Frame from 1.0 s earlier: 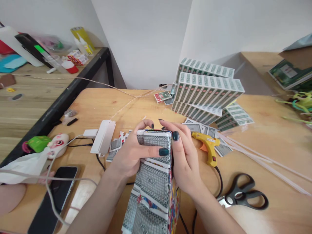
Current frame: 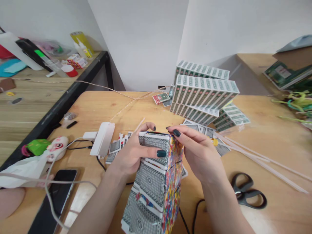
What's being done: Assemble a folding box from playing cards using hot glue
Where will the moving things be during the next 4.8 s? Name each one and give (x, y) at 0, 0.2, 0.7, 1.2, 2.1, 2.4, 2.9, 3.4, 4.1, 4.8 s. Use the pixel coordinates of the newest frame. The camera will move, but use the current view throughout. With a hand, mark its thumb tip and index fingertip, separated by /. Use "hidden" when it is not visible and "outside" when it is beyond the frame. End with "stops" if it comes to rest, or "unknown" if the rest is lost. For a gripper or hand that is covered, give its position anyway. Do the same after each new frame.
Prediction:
colorful box made of playing cards: (155, 183) (157, 183) (157, 181) (158, 181) (154, 176) (153, 176) (155, 173) (154, 174) (154, 173) (151, 171)
left hand: (165, 155)/(154, 131) (163, 154)/(154, 130) (157, 141)/(150, 125) (159, 145)/(150, 126) (157, 142)/(141, 123) (158, 141)/(142, 125) (159, 142)/(143, 124) (162, 143)/(145, 127) (160, 139)/(143, 125) (159, 139)/(142, 124)
right hand: (176, 134)/(171, 130) (177, 136)/(169, 132) (168, 146)/(156, 130) (176, 146)/(163, 132) (169, 154)/(159, 128) (160, 153)/(157, 132) (174, 145)/(162, 132) (175, 154)/(166, 136) (173, 149)/(159, 133) (161, 139)/(160, 120)

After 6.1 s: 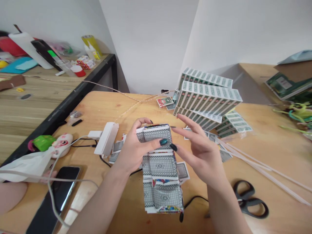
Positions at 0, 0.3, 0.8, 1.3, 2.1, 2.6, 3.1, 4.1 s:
colorful box made of playing cards: (160, 169) (161, 170) (162, 170) (161, 170) (165, 172) (161, 169) (158, 158) (150, 139)
left hand: (166, 141)/(150, 125) (166, 141)/(151, 125) (165, 141)/(151, 126) (165, 140)/(152, 126) (161, 133)/(155, 127) (158, 128)/(150, 126) (130, 115)/(133, 124) (119, 119)/(120, 119)
right hand: (175, 147)/(173, 130) (175, 147)/(168, 142) (176, 145)/(172, 143) (182, 141)/(176, 133) (186, 136)/(185, 143) (206, 125)/(205, 141) (187, 133)/(183, 133) (160, 158)/(163, 147)

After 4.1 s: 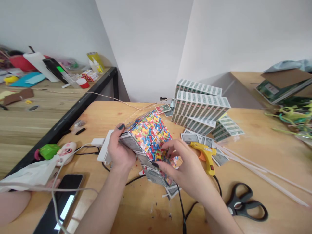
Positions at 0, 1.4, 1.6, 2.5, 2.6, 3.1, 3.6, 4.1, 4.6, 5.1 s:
colorful box made of playing cards: (150, 144) (157, 129) (155, 130) (156, 138) (155, 140) (155, 132) stops
gray-backed playing card: (180, 174) (180, 174) (180, 174) (182, 159) (185, 157) (182, 166) (180, 174) (185, 166) (176, 157) (172, 158)
left hand: (122, 126)/(122, 126) (149, 131)/(148, 140) (148, 132)/(152, 128) (152, 139)/(158, 135) (155, 138)/(162, 136) (170, 148)/(173, 149) (177, 157)/(179, 159) (167, 146)/(170, 144) (163, 157)/(163, 159) (164, 157)/(162, 159)
right hand: (159, 162)/(162, 151) (178, 163)/(174, 161) (178, 168)/(175, 162) (184, 162)/(184, 158) (188, 154)/(188, 157) unknown

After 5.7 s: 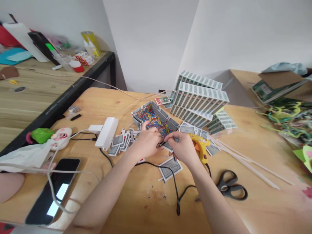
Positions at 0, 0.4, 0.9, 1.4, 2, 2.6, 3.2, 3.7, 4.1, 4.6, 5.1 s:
colorful box made of playing cards: (156, 123) (156, 123) (155, 122) (155, 122) (155, 122) (155, 121) (155, 121) (165, 115) (159, 113) (160, 115) (162, 116)
gray-backed playing card: (170, 145) (171, 146) (172, 148) (172, 147) (172, 149) (170, 149) (170, 147) (171, 133) (166, 133) (166, 134) (168, 136)
left hand: (161, 144)/(159, 147) (162, 146)/(158, 148) (161, 146)/(158, 149) (161, 145)/(158, 150) (161, 146)/(158, 150) (162, 146)/(159, 150) (166, 144)/(160, 149) (166, 135)/(166, 143) (166, 134)/(168, 123) (166, 135)/(167, 128) (163, 131)/(164, 133)
right hand: (169, 141)/(165, 142) (170, 142)/(168, 143) (169, 144)/(169, 150) (168, 146)/(167, 150) (169, 146)/(169, 151) (168, 147)/(168, 148) (168, 144)/(169, 148) (182, 132)/(185, 138) (178, 125)/(182, 131) (180, 125)/(184, 132) (183, 128)/(185, 135)

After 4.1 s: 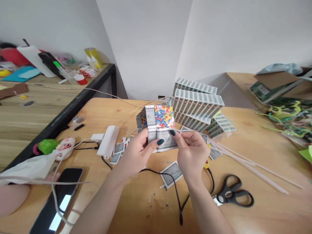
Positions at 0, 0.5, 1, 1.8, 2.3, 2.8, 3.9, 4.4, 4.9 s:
colorful box made of playing cards: (156, 120) (158, 122) (159, 123) (155, 127) (153, 127) (151, 127) (181, 151) (179, 157) (179, 161)
gray-backed playing card: (163, 140) (164, 141) (166, 142) (162, 144) (161, 147) (164, 145) hidden hidden hidden
left hand: (163, 140)/(165, 129) (163, 142)/(165, 135) (161, 138)/(162, 140) (168, 152)/(168, 140) (159, 137)/(156, 149) (164, 140)/(162, 129) (155, 138)/(159, 135) (152, 155)/(154, 147) (149, 156)/(151, 149)
right hand: (175, 131)/(179, 137) (176, 131)/(181, 138) (179, 134)/(182, 141) (176, 133)/(179, 141) (173, 132)/(176, 138) (171, 134)/(173, 131) (200, 147)/(200, 138) (196, 151)/(198, 140) (195, 154)/(199, 143)

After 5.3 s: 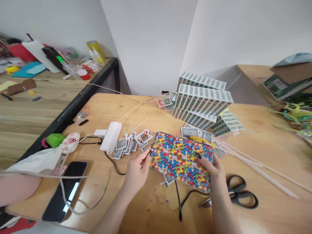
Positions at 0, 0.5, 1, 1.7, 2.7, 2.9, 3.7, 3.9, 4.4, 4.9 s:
left hand: (152, 156)/(153, 147) (150, 154)/(152, 146) (149, 154)/(152, 146) (148, 155)/(152, 150) (151, 154)/(153, 149) (151, 154)/(153, 149) (150, 153)/(153, 153) (149, 153)/(151, 151) (149, 149)/(152, 148) (151, 150)/(153, 145)

